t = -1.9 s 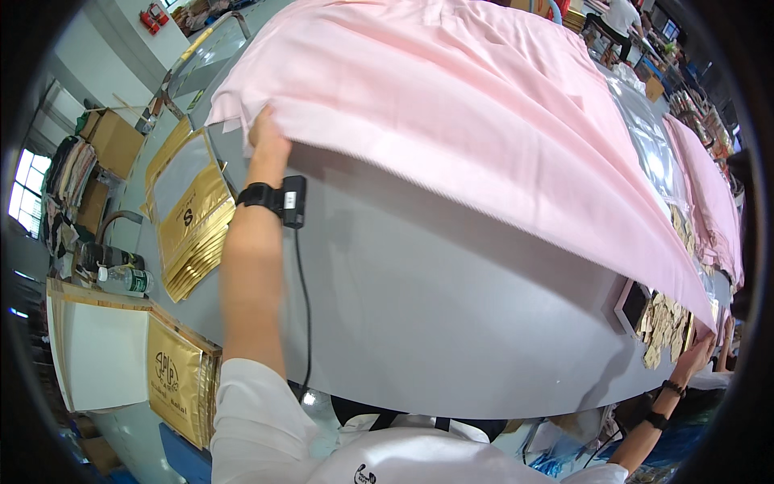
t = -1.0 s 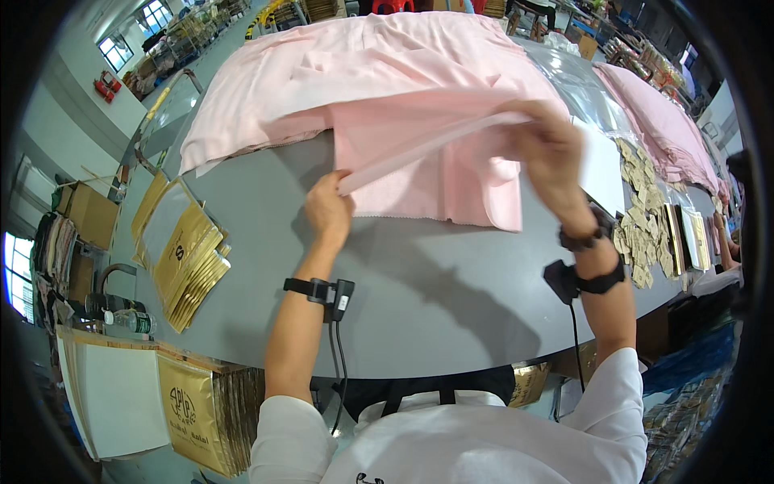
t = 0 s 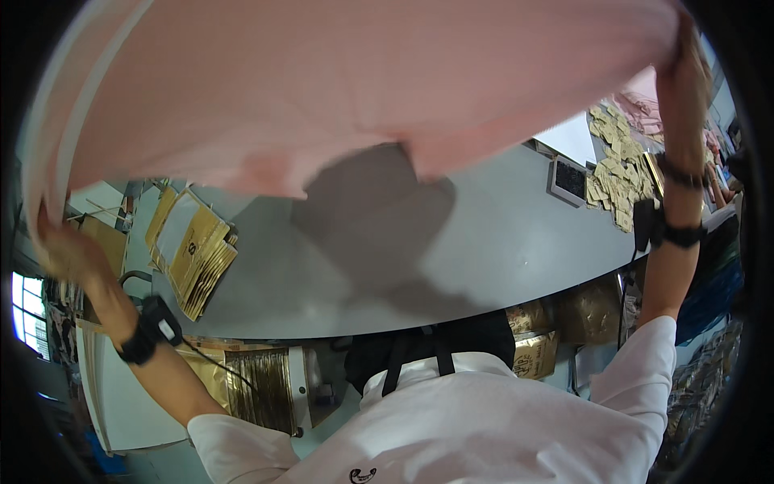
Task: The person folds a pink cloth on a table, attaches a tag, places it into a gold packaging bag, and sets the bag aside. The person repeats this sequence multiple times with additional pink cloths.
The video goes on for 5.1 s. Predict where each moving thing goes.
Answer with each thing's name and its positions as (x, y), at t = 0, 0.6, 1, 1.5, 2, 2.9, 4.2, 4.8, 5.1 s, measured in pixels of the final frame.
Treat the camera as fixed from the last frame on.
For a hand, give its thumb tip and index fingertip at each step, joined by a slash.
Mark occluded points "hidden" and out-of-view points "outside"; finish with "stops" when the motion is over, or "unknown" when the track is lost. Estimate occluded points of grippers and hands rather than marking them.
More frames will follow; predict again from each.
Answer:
pink cloth: (351, 85) (400, 235) (399, 242) (396, 247) (401, 275) (402, 265) (409, 265) stops
white cardboard sheet: (570, 137) (570, 137) (570, 137) (570, 137) (570, 137) (570, 137) (554, 119) (561, 117) (476, 189)
left hand: (44, 209)/(45, 187) (253, 334)/(255, 327) (262, 199)/(255, 200) (228, 254)/(227, 246) (265, 247)/(255, 243) (261, 314)/(252, 300) (270, 311)/(252, 301) (268, 308)/(251, 297) (266, 275)/(287, 270)
right hand: (673, 26)/(666, 9) (552, 301)/(549, 306) (493, 144)/(502, 143) (536, 193)/(534, 189) (503, 181)/(508, 172) (539, 242)/(543, 234) (552, 147)/(561, 135) (576, 132)/(577, 127) (502, 189)/(488, 182)

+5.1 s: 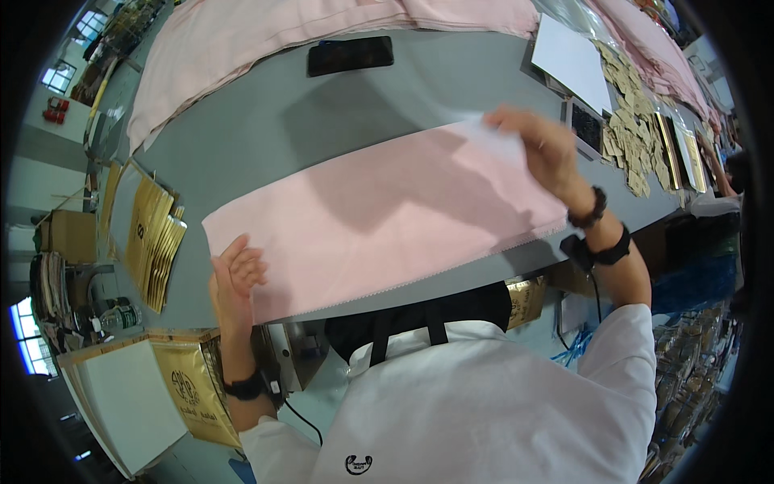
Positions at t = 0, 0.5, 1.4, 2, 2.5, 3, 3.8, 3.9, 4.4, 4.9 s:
pink cloth: (381, 218) (454, 196) (326, 215) (312, 242) (310, 242) (332, 222) (374, 198) stops
white cardboard sheet: (486, 136) (319, 231) (227, 234) (223, 209) hidden hidden hidden hidden hidden hidden
tan hang tag with string: hidden hidden hidden hidden hidden hidden hidden hidden (535, 92) (439, 187)
left hand: (219, 255)/(245, 241) (253, 284)/(252, 275) (273, 253)/(279, 242) (232, 277)/(227, 268) (228, 262)/(206, 237) (251, 260)/(243, 250) (292, 243)/(283, 224) (291, 243)/(281, 224) (298, 250)/(282, 222) (314, 257)/(287, 225)
right hand: (513, 133)/(498, 125) (547, 184)/(553, 168) (330, 272)/(311, 256) (432, 199)/(427, 199) (420, 210)/(417, 207) (502, 176)/(499, 170) (607, 152)/(612, 147) (608, 151)/(612, 147) (562, 97)/(548, 94) (541, 136)/(542, 131)

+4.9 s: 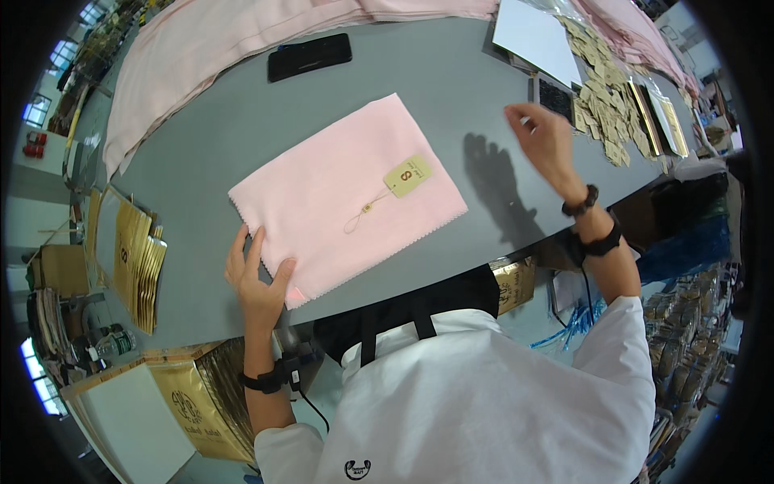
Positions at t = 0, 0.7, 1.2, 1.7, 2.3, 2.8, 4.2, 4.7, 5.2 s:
small black safety pin: hidden hidden hidden hidden (366, 252) (362, 258) (353, 252) (359, 249) (334, 239)
left hand: (292, 262)/(262, 232) (291, 261)/(264, 234) (293, 260)/(265, 235) (345, 251)/(340, 239) (364, 258)/(362, 256) (358, 262)/(355, 263) (353, 256)/(352, 257) (355, 255)/(352, 253) (331, 251)/(327, 251)
right hand: (509, 114)/(510, 109) (549, 100)/(549, 96) (553, 92)/(553, 90) (408, 198)/(408, 196) (373, 252)/(374, 247) (375, 266)/(366, 252) (361, 265)/(366, 254) (363, 256)/(367, 247) (365, 218)/(363, 211)

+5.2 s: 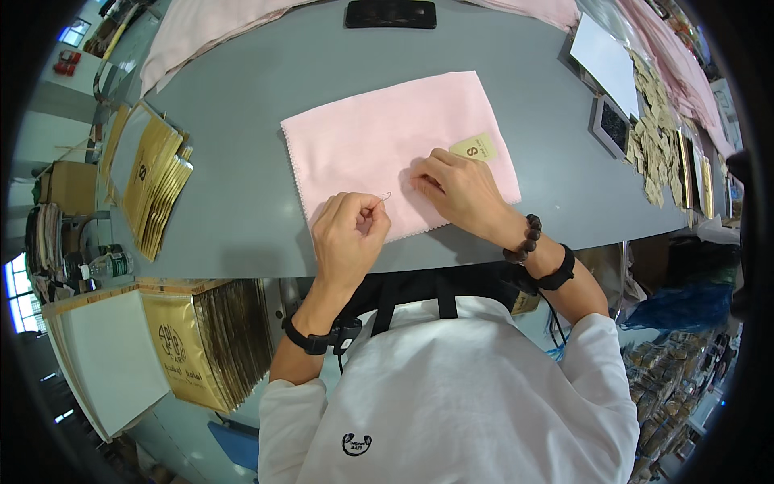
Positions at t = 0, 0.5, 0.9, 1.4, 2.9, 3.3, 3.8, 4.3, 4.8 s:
tan hang tag with string: (473, 149) (447, 161) (418, 176) (405, 185) stops
small black safety pin: (383, 196) (371, 206) (350, 224) (339, 237) (333, 233) (332, 230) (331, 224) (333, 225) (333, 231)
left hand: (376, 208)/(374, 207) (363, 218)/(358, 219) (336, 230)/(335, 227) (323, 248)/(321, 243) (326, 237)/(329, 238) (330, 235)/(330, 235) (328, 243)/(322, 238) (332, 242)/(328, 240) (329, 238)/(331, 239)
right hand: (419, 183)/(418, 175) (400, 201)/(395, 188) (371, 222)/(365, 220) (357, 227)/(353, 227) (345, 237)/(335, 226) (346, 235)/(334, 221) (345, 231)/(339, 220) (349, 229)/(338, 219) (347, 236)/(331, 224)

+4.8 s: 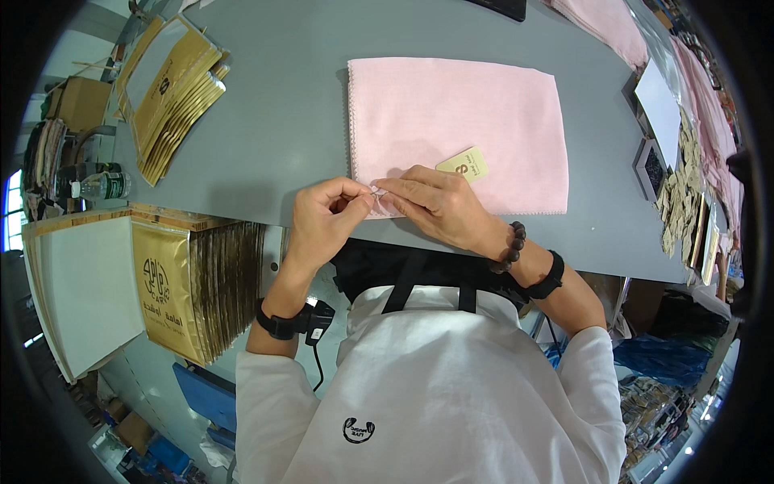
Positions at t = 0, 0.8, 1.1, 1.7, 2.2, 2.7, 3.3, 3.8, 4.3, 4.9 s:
pink cloth: (457, 134) (457, 134) (457, 134) (457, 134) (457, 134) (457, 134) (457, 134) (457, 134) (508, 128) (479, 193)
tan hang tag with string: (462, 165) (461, 166) (521, 141) stops
gold packaging bag with clear window: (167, 77) (167, 77) (167, 77) (148, 82) (262, 91) (266, 98) (276, 95) (283, 94) (310, 53) (356, 55)
left hand: (368, 198)/(369, 199) (359, 201)/(361, 204) (242, 135)/(240, 130) (146, 132)/(144, 129) (326, 151)/(325, 149) (323, 156)/(323, 158) (328, 161)/(332, 160) (331, 172)/(325, 163) (346, 118)/(344, 105) (377, 137)/(370, 126)
right hand: (392, 200)/(378, 183) (387, 207)/(376, 189) (386, 213)/(375, 206) (434, 164)/(430, 148) (359, 169)/(344, 147) (352, 153)/(339, 139) (349, 169)/(345, 160) (379, 100)/(385, 82) (466, 68)/(472, 55) (424, 128)/(427, 102)

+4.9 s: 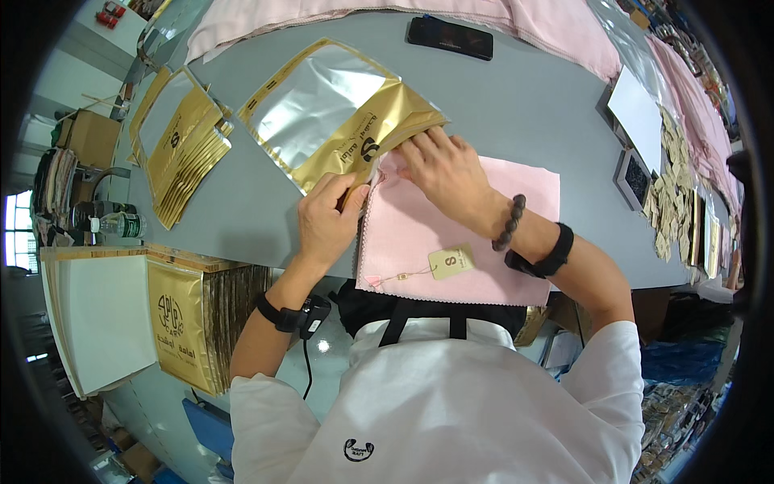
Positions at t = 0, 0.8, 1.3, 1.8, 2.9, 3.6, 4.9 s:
pink cloth: (460, 230) (450, 212) (448, 217) (444, 228) (426, 236) (422, 215) (434, 215)
gold packaging bag with clear window: (339, 117) (325, 133) (320, 137) (314, 195) (336, 140) (319, 145) (351, 139)
left hand: (364, 188)/(358, 178) (347, 214)/(339, 205) (351, 216)/(343, 207) (383, 128)/(381, 113) (368, 225)/(363, 222) (374, 231)/(370, 230) (367, 261)/(362, 256)
right hand: (406, 176)/(406, 152) (367, 234)/(361, 202) (350, 192)/(354, 159) (356, 246)/(341, 222) (380, 197)/(373, 178) (376, 159)/(372, 133) (484, 273)/(446, 249)

